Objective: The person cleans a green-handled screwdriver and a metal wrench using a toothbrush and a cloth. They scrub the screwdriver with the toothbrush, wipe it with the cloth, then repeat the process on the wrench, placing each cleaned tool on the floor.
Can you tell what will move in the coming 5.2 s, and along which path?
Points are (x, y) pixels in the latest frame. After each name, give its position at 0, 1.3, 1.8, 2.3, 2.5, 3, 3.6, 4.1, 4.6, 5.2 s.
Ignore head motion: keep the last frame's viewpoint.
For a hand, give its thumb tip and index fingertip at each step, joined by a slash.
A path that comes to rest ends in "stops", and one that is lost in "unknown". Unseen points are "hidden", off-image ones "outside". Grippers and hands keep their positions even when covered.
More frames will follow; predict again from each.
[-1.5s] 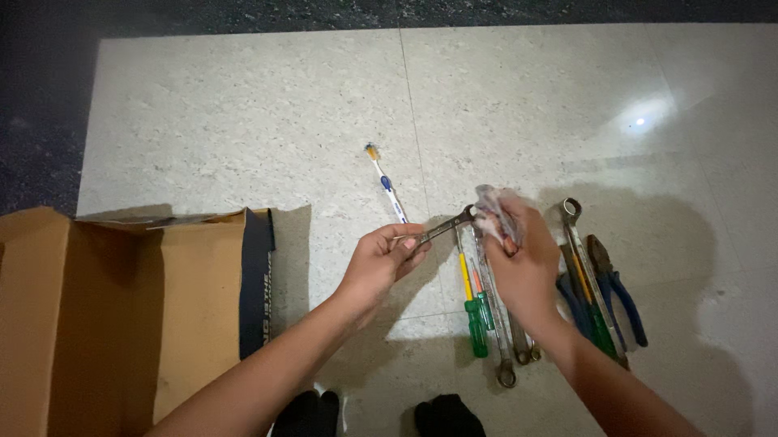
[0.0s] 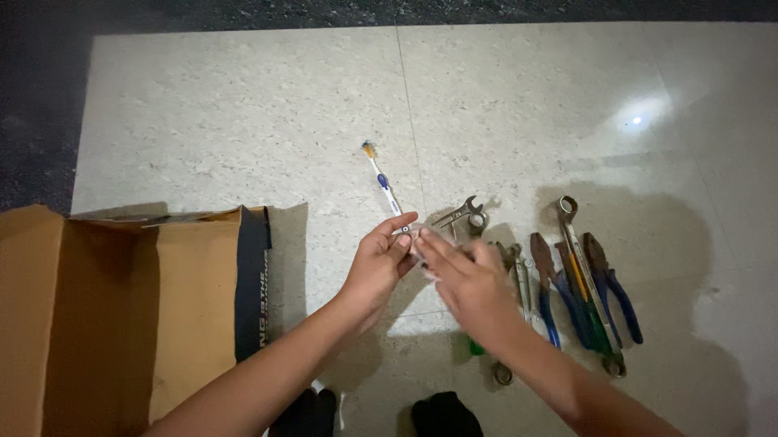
small open-ended metal wrench: (438, 222) (443, 218) (446, 229) (461, 204) (471, 194) (466, 200) (442, 212) (441, 222) (441, 221) (448, 223)
pink and purple patterned cloth: (425, 245) (434, 237) (477, 228) (469, 279) (462, 284) (456, 289) (473, 223) (461, 224) (432, 245) (432, 237)
left hand: (409, 237)/(420, 219) (409, 233)/(428, 231) (420, 239)/(439, 238) (427, 214)/(439, 207) (430, 230)/(435, 229) (436, 229)/(434, 235) (413, 222)/(419, 228) (413, 231)/(421, 240) (409, 233)/(420, 229) (410, 236)/(404, 214)
right hand: (441, 275)/(417, 243) (437, 263)/(423, 234) (481, 243)/(473, 203) (457, 235)/(461, 225) (460, 228)/(449, 229) (448, 232)/(437, 238) (472, 233)/(470, 201) (459, 227)/(447, 209) (443, 263)/(427, 239) (440, 260)/(426, 241)

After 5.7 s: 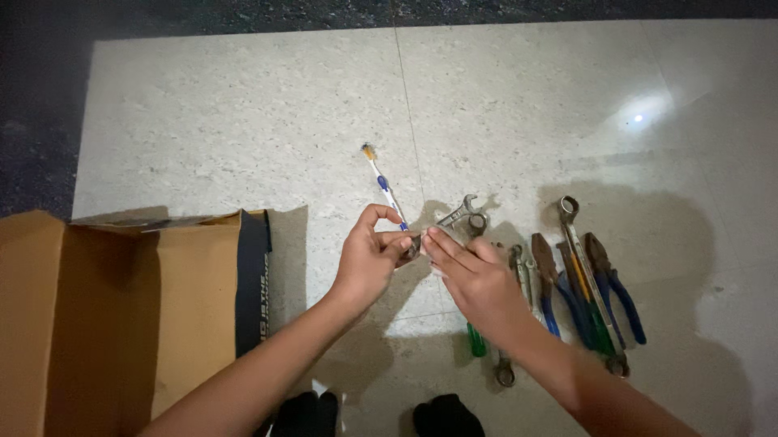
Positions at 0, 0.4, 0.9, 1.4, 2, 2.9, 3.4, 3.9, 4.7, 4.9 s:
small open-ended metal wrench: (441, 225) (437, 227) (435, 232) (438, 231) (444, 224) (453, 216) (448, 221) (417, 241) (392, 220) (395, 220)
pink and purple patterned cloth: (432, 251) (472, 224) (465, 228) (476, 230) (465, 275) (461, 275) (457, 294) (465, 310) (462, 313) (466, 306)
left hand: (405, 239)/(399, 223) (407, 239)/(403, 227) (408, 242)/(406, 233) (411, 241)/(410, 233) (413, 237)/(405, 229) (418, 241)/(415, 228) (427, 241)/(415, 228) (415, 204)/(409, 222) (381, 184)/(383, 195) (368, 191)/(371, 203)
right hand: (442, 266)/(424, 239) (479, 245)/(465, 204) (475, 251)/(461, 214) (478, 244)/(475, 204) (484, 219)/(472, 227) (474, 221)/(455, 227) (445, 232)/(437, 240) (426, 264)/(423, 268) (422, 275)/(419, 275) (434, 261)/(430, 264)

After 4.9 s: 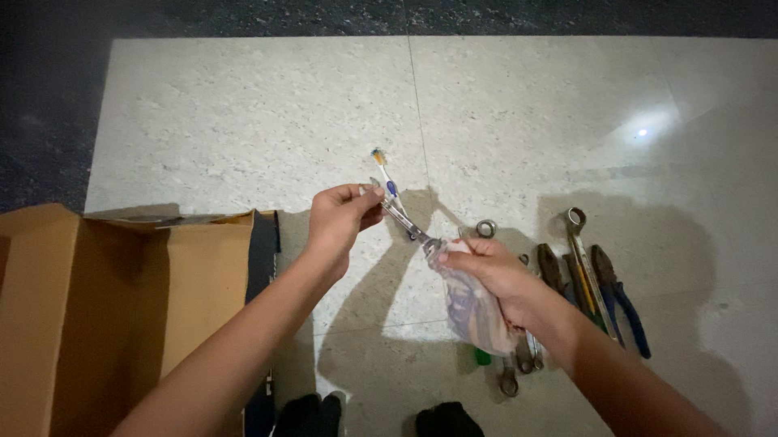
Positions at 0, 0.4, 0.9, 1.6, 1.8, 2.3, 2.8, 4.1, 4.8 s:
small open-ended metal wrench: (405, 220) (365, 193) (311, 190) (309, 190) (315, 193) (376, 204) (444, 235) (456, 283) (455, 282)
pink and purple patterned cloth: (474, 303) (440, 250) (359, 198) (325, 186) (312, 190) stops
left hand: (379, 190)/(381, 202) (329, 193)/(334, 197) (278, 203)/(278, 209) (282, 213)/(284, 205) (289, 212)/(291, 208) (352, 222)/(353, 218) (423, 264)/(420, 268) (456, 312)/(453, 306) (438, 315)/(441, 307)
right hand: (441, 261)/(438, 264) (451, 211)/(446, 208) (388, 181)/(383, 171) (356, 196)/(356, 188) (355, 230)/(350, 213) (384, 219)/(375, 215) (435, 258)/(429, 253) (465, 299)/(463, 290) (466, 306)/(466, 285)

